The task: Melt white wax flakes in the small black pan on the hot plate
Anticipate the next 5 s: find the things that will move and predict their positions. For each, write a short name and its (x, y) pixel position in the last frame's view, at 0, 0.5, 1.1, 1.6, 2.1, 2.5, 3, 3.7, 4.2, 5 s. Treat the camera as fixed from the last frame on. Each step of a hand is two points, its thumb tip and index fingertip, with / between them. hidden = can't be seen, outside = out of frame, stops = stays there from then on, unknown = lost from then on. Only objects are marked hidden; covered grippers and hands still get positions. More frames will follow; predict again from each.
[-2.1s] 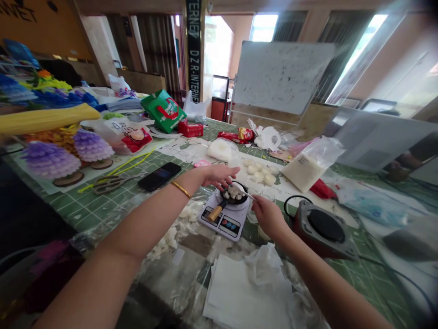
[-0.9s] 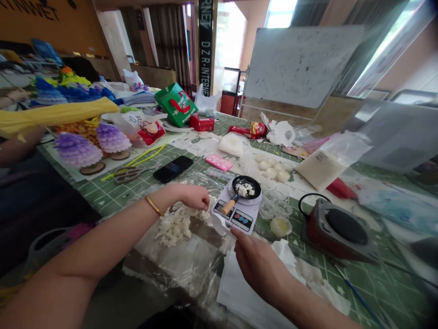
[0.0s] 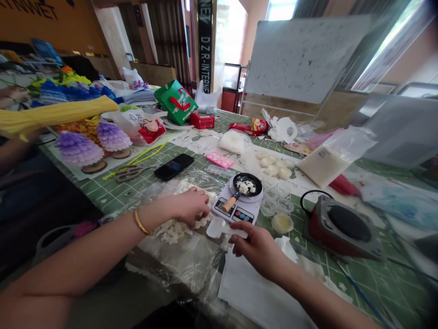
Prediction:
white plastic scoop: (219, 228) (213, 226) (210, 225) (210, 223) (208, 223) (206, 222) (232, 193) (247, 187) (225, 204) (182, 237)
left hand: (193, 226)/(201, 219) (196, 222)/(202, 220) (195, 223)/(199, 219) (189, 214)/(191, 212) (198, 223)/(197, 223) (197, 219)/(196, 218) (237, 186)/(232, 179) (202, 178)/(192, 183) (188, 188)/(183, 192) (167, 192)/(171, 192)
right hand: (235, 236)/(229, 229) (227, 234)/(220, 227) (223, 232)/(218, 226) (223, 232)/(218, 224) unknown

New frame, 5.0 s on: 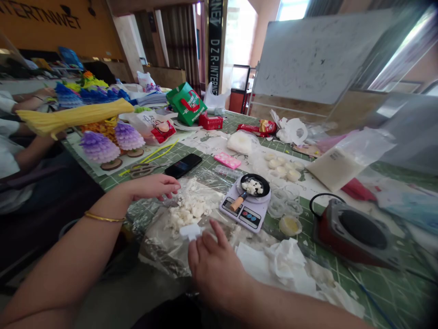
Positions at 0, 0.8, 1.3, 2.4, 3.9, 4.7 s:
small black pan with wooden handle: (254, 186) (254, 186) (255, 186) (258, 167) (376, 226) (376, 226)
white plastic scoop: (192, 233) (215, 235) (215, 238) stops
crumpled white tissue: (332, 291) (332, 291) hidden hidden (348, 316) outside
left hand: (178, 190)/(182, 190) (195, 180)/(191, 180) (251, 200)/(235, 201) (250, 179)/(230, 185) (350, 228)/(323, 225) (387, 311)/(382, 307)
right hand: (199, 261)/(193, 245) (233, 270)/(222, 249) (279, 240)/(272, 224) (266, 212)/(261, 199) outside (392, 317)/(364, 289)

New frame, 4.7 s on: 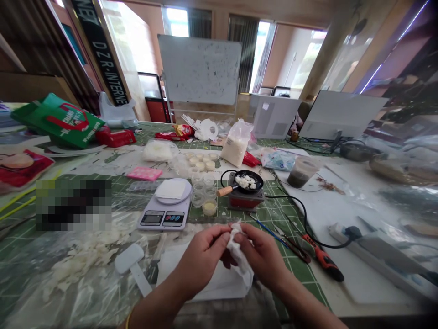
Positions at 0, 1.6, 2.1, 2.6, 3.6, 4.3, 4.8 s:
thin blue stirring tool: (268, 229) (268, 229) (268, 229) (268, 229) (304, 198) (260, 172) (258, 174)
crumpled white tissue: (238, 250) (240, 240) stops
left hand: (231, 233)/(237, 231) (225, 239)/(243, 239) (202, 242)/(258, 247) (160, 206)/(182, 190) (190, 158)/(182, 143) (230, 186)/(216, 189) (224, 190)/(214, 193)
right hand: (241, 234)/(233, 226) (218, 328)/(217, 236) (248, 242)/(244, 248) (297, 201)/(298, 205) (296, 199)/(294, 197) (258, 167)/(256, 171) (259, 167)/(257, 170)

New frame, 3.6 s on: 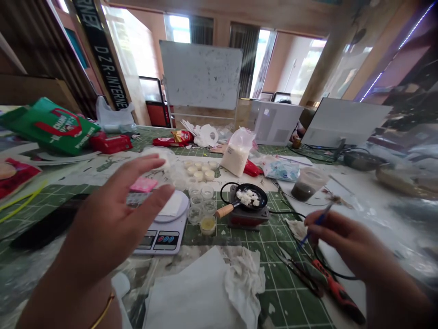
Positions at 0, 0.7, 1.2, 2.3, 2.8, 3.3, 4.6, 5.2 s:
thin blue stirring tool: (317, 224) (263, 187) (262, 188) (273, 187) (271, 191) (271, 188) (271, 192) (269, 191)
left hand: (184, 187)/(176, 164) (232, 208)/(216, 209) (225, 212)/(213, 214) (223, 210)/(217, 210) stops
right hand: (310, 229)/(307, 224) (263, 185)/(261, 188) (265, 186)/(262, 188) (275, 185)/(271, 190) (272, 188)/(268, 194) (271, 187)/(268, 192) (268, 190)/(266, 198) (269, 190)/(266, 197)

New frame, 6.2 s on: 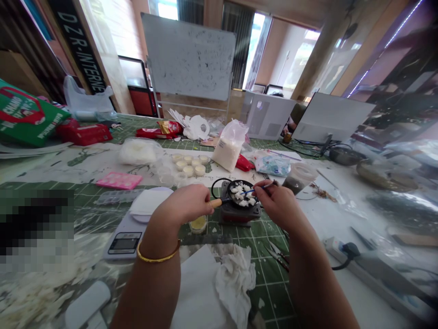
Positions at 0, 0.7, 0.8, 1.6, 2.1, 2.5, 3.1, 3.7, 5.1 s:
thin blue stirring tool: (257, 190) (258, 190) (255, 190) (264, 181) (254, 183) (262, 184) (255, 191) (258, 193) (265, 194)
right hand: (258, 189)/(257, 197) (257, 189)/(255, 195) (256, 190)/(253, 194) (264, 180)/(259, 181) (256, 182)/(252, 183) (267, 183)/(264, 186) (260, 191)/(256, 197) (261, 190)/(258, 199) (270, 191)/(269, 200)

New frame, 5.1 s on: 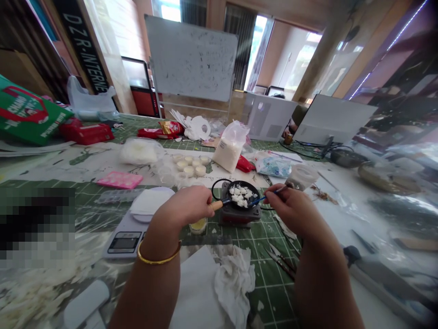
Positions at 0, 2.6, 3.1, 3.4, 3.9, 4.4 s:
thin blue stirring tool: (266, 196) (264, 189) (260, 188) (263, 188) (257, 190) (260, 192)
right hand: (271, 192)/(270, 201) (263, 188)/(259, 194) (263, 189)/(258, 196) (265, 188)/(260, 195) (261, 189)/(256, 194) (260, 188)/(258, 195)

